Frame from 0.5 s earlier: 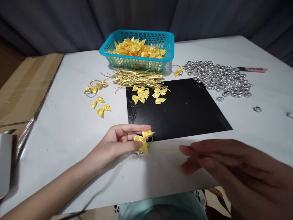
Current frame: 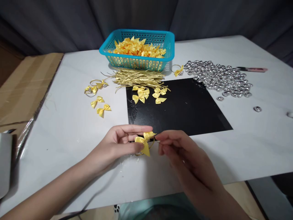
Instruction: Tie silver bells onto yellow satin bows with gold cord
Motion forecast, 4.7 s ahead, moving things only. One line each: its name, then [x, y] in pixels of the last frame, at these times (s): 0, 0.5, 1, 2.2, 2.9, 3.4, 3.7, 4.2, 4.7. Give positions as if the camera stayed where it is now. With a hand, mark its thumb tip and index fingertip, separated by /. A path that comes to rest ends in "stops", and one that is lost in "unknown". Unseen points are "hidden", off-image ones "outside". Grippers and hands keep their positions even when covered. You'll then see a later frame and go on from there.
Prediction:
yellow satin bow with gold cord loop and bell: [146, 142] [146, 141] [147, 142] [148, 144] [147, 142] [145, 140] [146, 143] [147, 149] [147, 148]
sewing needle with thread: hidden hidden hidden hidden hidden [177, 120] [156, 127] hidden hidden
left hand: [148, 145]/[153, 129] [148, 146]/[153, 130] [147, 149]/[155, 131] [146, 152]/[154, 133] [146, 145]/[151, 129] [144, 137]/[149, 128] [146, 141]/[151, 131] [147, 147]/[154, 136] [147, 146]/[155, 133]
right hand: [166, 145]/[157, 141] [159, 145]/[154, 149] [154, 145]/[151, 151] [157, 143]/[155, 151] [159, 141]/[158, 147] [179, 128]/[173, 132] [159, 144]/[152, 143] [155, 147]/[151, 148] [156, 144]/[150, 146]

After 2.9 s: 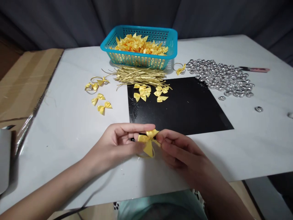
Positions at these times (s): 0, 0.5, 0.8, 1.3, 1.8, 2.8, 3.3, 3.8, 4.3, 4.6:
yellow satin bow with gold cord loop and bell: [149, 140] [147, 138] [148, 141] [149, 147] [150, 146] [148, 136] [148, 136] [147, 132] [149, 132] [146, 130]
sewing needle with thread: hidden [180, 118] [159, 125] hidden hidden [155, 120] [155, 120] [155, 120] [157, 119] [159, 118]
left hand: [148, 143]/[153, 127] [146, 135]/[151, 126] [148, 139]/[153, 129] [149, 145]/[156, 134] [149, 144]/[157, 131] [148, 138]/[150, 126] [148, 138]/[150, 126] [148, 135]/[148, 123] [147, 134]/[148, 126] [145, 132]/[145, 129]
right hand: [162, 139]/[160, 145] [182, 126]/[176, 130] [161, 142]/[154, 141] [157, 145]/[153, 146] [158, 142]/[152, 144] [156, 136]/[155, 139] [156, 132]/[160, 137] [154, 133]/[153, 138] [153, 129]/[155, 136] [151, 132]/[156, 136]

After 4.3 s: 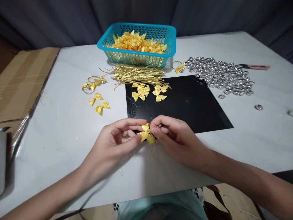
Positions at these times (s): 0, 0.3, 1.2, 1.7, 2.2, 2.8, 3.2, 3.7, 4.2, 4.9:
yellow satin bow with gold cord loop and bell: [147, 133] [145, 131] [144, 130] [145, 131] [145, 131] [147, 131] [147, 129] [151, 126] [145, 128] [144, 132]
left hand: [145, 135]/[146, 126] [143, 132]/[143, 130] [141, 136]/[139, 134] [142, 135]/[139, 134] [140, 134]/[146, 135] [141, 137]/[147, 138] [137, 134]/[145, 130] [139, 133]/[150, 130] [141, 129]/[141, 135] [143, 130]/[141, 140]
right hand: [151, 129]/[153, 136] [149, 132]/[155, 136] [152, 130]/[154, 137] [151, 132]/[153, 138] [149, 131]/[153, 137] [148, 127]/[155, 140] [146, 127]/[155, 139] [150, 127]/[162, 140] [152, 126]/[152, 131] [151, 130]/[151, 137]

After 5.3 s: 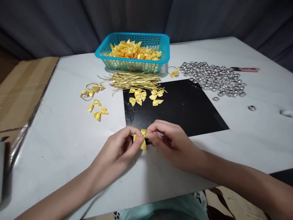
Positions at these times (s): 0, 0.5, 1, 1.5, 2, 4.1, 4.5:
yellow satin bow with gold cord loop and bell: [142, 137] [142, 138] [143, 137] [141, 140] [143, 139] [130, 125] [138, 139]
sewing needle with thread: [151, 122] [153, 121] [157, 129] [151, 128] [152, 122] hidden [193, 126]
left hand: [142, 137]/[140, 142] [140, 136]/[140, 143] [140, 133]/[139, 140] [141, 137]/[141, 145] [141, 138]/[141, 146] [130, 129]/[137, 124] [140, 141]/[149, 134]
right hand: [148, 134]/[149, 142] [148, 134]/[149, 138] [149, 145]/[148, 144] [149, 141]/[147, 145] [150, 137]/[149, 139] unknown

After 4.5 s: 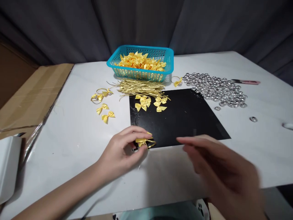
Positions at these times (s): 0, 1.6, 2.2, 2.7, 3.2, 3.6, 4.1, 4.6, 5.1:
yellow satin bow with gold cord loop and bell: [143, 142] [146, 148] [146, 149] [146, 148] [147, 150] [148, 148] [143, 142] [146, 141] [146, 144]
left hand: [145, 144]/[153, 138] [147, 149]/[153, 146] [147, 149]/[154, 147] [149, 150]/[154, 145] [148, 149]/[156, 147] [149, 147]/[157, 146] [147, 143]/[149, 139] [148, 141]/[148, 136] [149, 143]/[148, 138]

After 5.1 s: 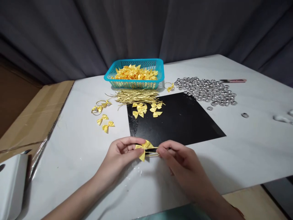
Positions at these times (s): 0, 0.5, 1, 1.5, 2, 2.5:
left hand: [147, 148]/[146, 143] [146, 149]/[146, 144] [147, 148]/[148, 143] [147, 148]/[148, 144] [142, 141]/[147, 141] [145, 144]/[148, 142]
right hand: [158, 147]/[159, 158] [158, 149]/[160, 158] [167, 146]/[165, 142] [159, 154]/[156, 154] [175, 143]/[169, 148] [148, 142]/[143, 141]

